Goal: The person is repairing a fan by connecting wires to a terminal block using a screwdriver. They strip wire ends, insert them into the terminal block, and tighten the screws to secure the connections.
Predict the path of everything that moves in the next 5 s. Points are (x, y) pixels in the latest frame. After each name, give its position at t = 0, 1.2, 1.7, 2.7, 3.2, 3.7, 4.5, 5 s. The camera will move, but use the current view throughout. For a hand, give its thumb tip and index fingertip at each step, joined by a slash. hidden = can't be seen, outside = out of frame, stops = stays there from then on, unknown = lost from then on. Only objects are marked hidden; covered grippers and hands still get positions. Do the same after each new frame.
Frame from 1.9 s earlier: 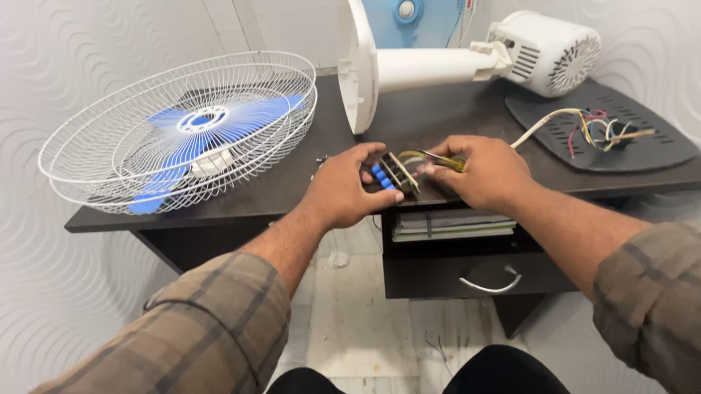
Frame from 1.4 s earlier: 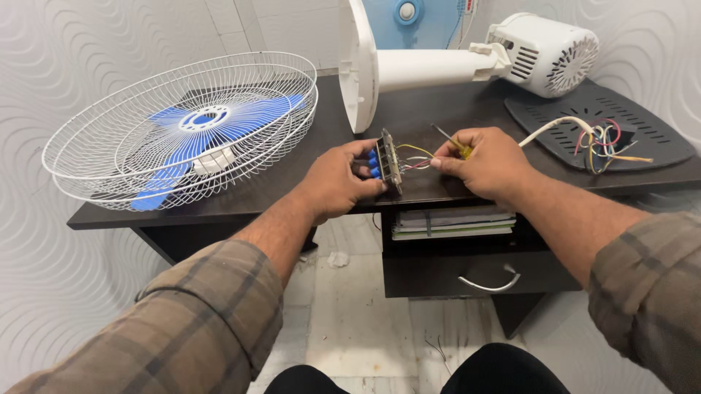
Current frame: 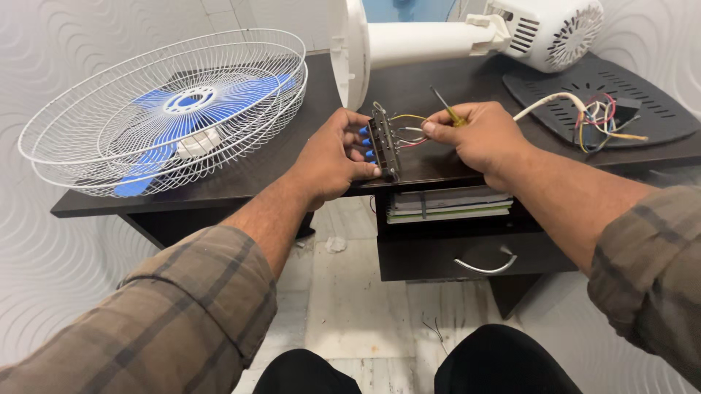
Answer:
switch terminal block with blue buttons: (379, 142) (366, 137) (369, 130) (380, 147) (384, 143) (381, 138) (389, 144) (387, 140)
yellow-handled screwdriver: (451, 113) (440, 127) (443, 123) (443, 122) (423, 132) (418, 137) (423, 132) (426, 128)
white sleeved cable with coloured wires: (526, 112) (520, 114) (517, 111) (516, 109) (505, 113) (500, 111) (503, 111) (505, 107)
left hand: (375, 175)/(370, 128) (370, 170)/(374, 128) (375, 149)/(373, 120) (390, 173)/(382, 143) (400, 164)/(384, 144) (401, 149)/(386, 149) (381, 139)/(382, 141) (404, 159)/(393, 137)
right hand: (426, 129)/(424, 130) (417, 148)/(420, 146) (418, 143)/(418, 140) (416, 142)/(411, 124) (407, 150)/(412, 153) (403, 156)/(399, 155) (406, 150)/(409, 157) (411, 147)/(413, 151)

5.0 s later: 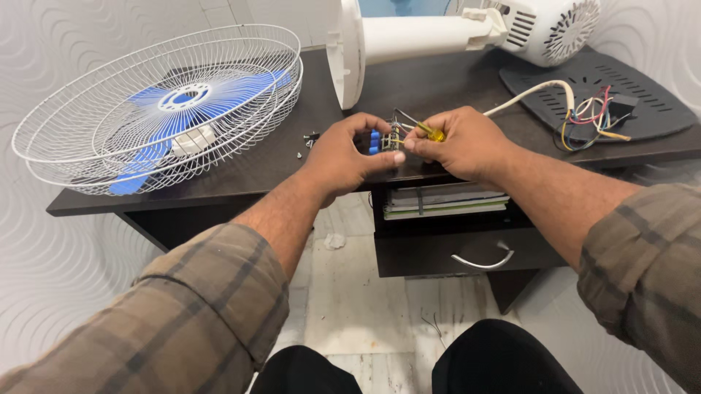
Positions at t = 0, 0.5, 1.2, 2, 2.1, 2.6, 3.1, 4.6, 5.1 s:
yellow-handled screwdriver: (424, 128) (442, 108) (431, 119) (426, 122) (424, 122) (427, 120) (425, 119) (424, 124) (431, 117)
left hand: (403, 158)/(391, 137) (382, 161)/(373, 129) (402, 179)/(397, 135) (402, 175)/(397, 138) (403, 173)/(396, 135) (403, 173)/(395, 137) (410, 178)/(408, 132) (403, 174)/(393, 133) (381, 159)/(376, 121)
right hand: (410, 147)/(412, 151) (422, 133)/(428, 147) (412, 142)/(414, 143) (421, 145)/(417, 140) (415, 148)/(412, 144) (412, 140)/(414, 142) (422, 143)/(422, 154) (413, 148)/(410, 146) (418, 139)/(422, 145)

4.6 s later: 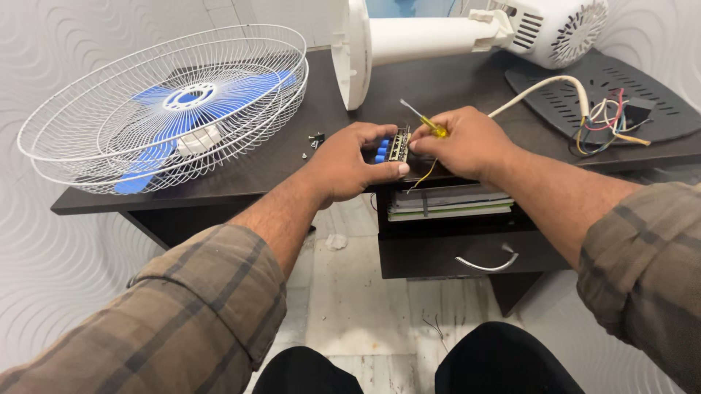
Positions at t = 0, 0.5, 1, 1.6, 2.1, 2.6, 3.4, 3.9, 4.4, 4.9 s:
switch terminal block with blue buttons: (393, 148) (378, 136) (379, 128) (377, 120) stops
yellow-handled screwdriver: (428, 123) (436, 116) (437, 115) (461, 109) (443, 132) (438, 141) (452, 121) (454, 123) (445, 129) (451, 119)
white sleeved cable with coloured wires: (507, 105) (511, 105) (514, 103) (519, 95) (510, 100) (500, 99) (527, 104) (523, 100) (522, 106) (534, 111)
left hand: (407, 173)/(397, 132) (385, 157)/(380, 119) (366, 148)/(357, 145) (367, 158)/(366, 128) (380, 153)/(375, 140) (401, 148)/(403, 131) (382, 133)/(380, 148) (385, 139)/(386, 142) (407, 151)/(405, 148) (394, 144)/(392, 155)
right hand: (417, 146)/(414, 145) (422, 138)/(427, 144) (418, 137)/(417, 138) (443, 137)/(450, 124) (435, 152)/(433, 142) (433, 158)/(422, 153) (442, 144)/(437, 142) (441, 145)/(435, 140) (435, 149)/(431, 144) (445, 148)/(444, 144)

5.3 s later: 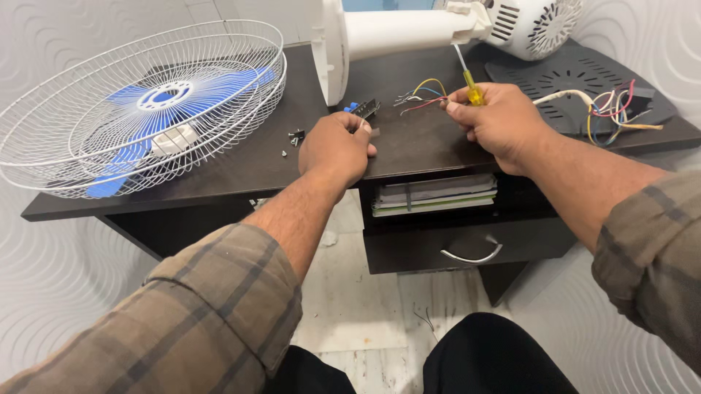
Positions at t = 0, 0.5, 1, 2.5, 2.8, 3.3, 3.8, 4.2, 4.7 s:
yellow-handled screwdriver: (469, 80) (469, 83) (467, 84) (443, 116) (446, 110) (440, 118) stops
white sleeved cable with coloured wires: (542, 100) (544, 100) (542, 101) (522, 101) (526, 103) (518, 100) (494, 82) (487, 86) (475, 91)
left hand: (366, 126)/(368, 135) (385, 142)/(361, 131) (377, 132)/(363, 133) (372, 134)/(373, 146) (374, 115)/(372, 127) (414, 152)/(406, 129) (390, 136)/(384, 142) (398, 140)/(390, 155) (395, 140)/(395, 161)
right hand: (449, 108)/(448, 106) (449, 111)/(446, 109) (447, 111)/(444, 111) (431, 139)/(427, 137) (431, 135)/(428, 129) (428, 145)/(425, 141) (428, 148)/(429, 138) (423, 148)/(425, 140) (425, 145)/(431, 143)

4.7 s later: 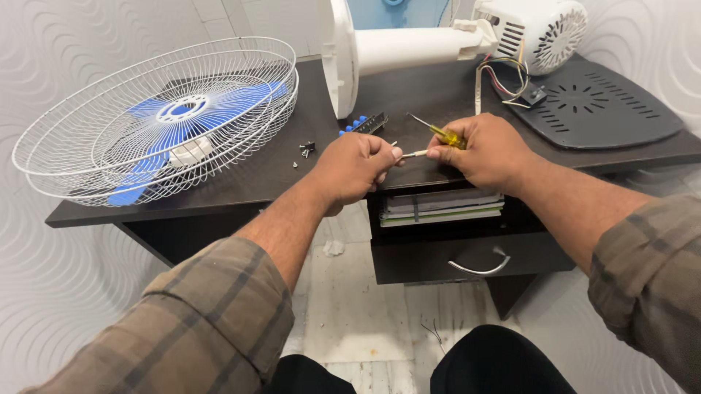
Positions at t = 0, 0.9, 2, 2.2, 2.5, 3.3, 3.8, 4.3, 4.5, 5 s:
yellow-handled screwdriver: (440, 132) (445, 127) (458, 112) (451, 115) (442, 123) (506, 81) (547, 82) (557, 90) (562, 91) (560, 98)
white sleeved cable with coloured wires: (478, 104) (478, 103) (458, 127) (446, 136) (445, 140) (458, 97) (475, 104) (479, 116) (482, 119) (484, 121)
left hand: (399, 152)/(399, 172) (397, 149)/(391, 170) (371, 139)/(375, 151) (385, 161)/(395, 153) (412, 161)/(409, 154) (357, 146)/(357, 165) (354, 156)/(351, 180) (365, 163)/(367, 184) (364, 165)/(368, 188) (375, 171)/(387, 187)
right hand: (429, 156)/(435, 154) (434, 153)/(431, 151) (446, 142)/(446, 132) (446, 145)/(443, 136) (448, 149)/(439, 140) (552, 77)/(521, 73) (579, 83)/(569, 82) (588, 89)/(580, 92) (597, 92)/(576, 92) (584, 105)/(582, 109)

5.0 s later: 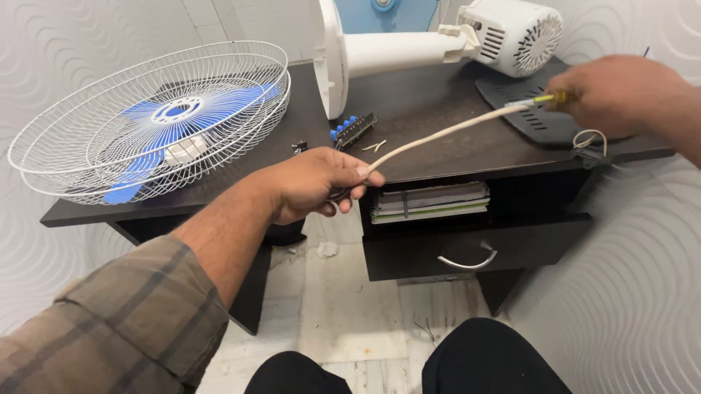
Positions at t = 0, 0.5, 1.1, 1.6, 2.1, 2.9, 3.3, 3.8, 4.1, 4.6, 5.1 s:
yellow-handled screwdriver: (542, 100) (562, 50) (427, 136) (438, 122) (402, 142) (420, 124) (422, 121) (424, 122) (423, 129) (408, 145) (409, 150)
white sleeved cable with coloured wires: (469, 123) (470, 118) (513, 136) (521, 140) (496, 134) (513, 139) (512, 139) (508, 143) (511, 142) (499, 141) (497, 135)
left hand: (365, 172)/(377, 187) (368, 166)/(376, 174) (380, 165)/(384, 161) (383, 157)/(381, 152) (374, 152)/(378, 160) (366, 145)/(375, 160) (368, 149)/(369, 163) (366, 152)/(366, 167) (373, 160)/(375, 152) (395, 162)/(386, 164) (387, 168)/(380, 175)
right hand: (565, 106)/(564, 110) (575, 76)/(547, 71) (424, 153)/(426, 146) (428, 139)/(435, 143) (404, 155)/(406, 146) (406, 142)/(404, 153) (411, 141)/(407, 151) (412, 139)/(419, 145) (408, 145)/(406, 152) (403, 157)/(408, 154) (407, 163)/(411, 162)

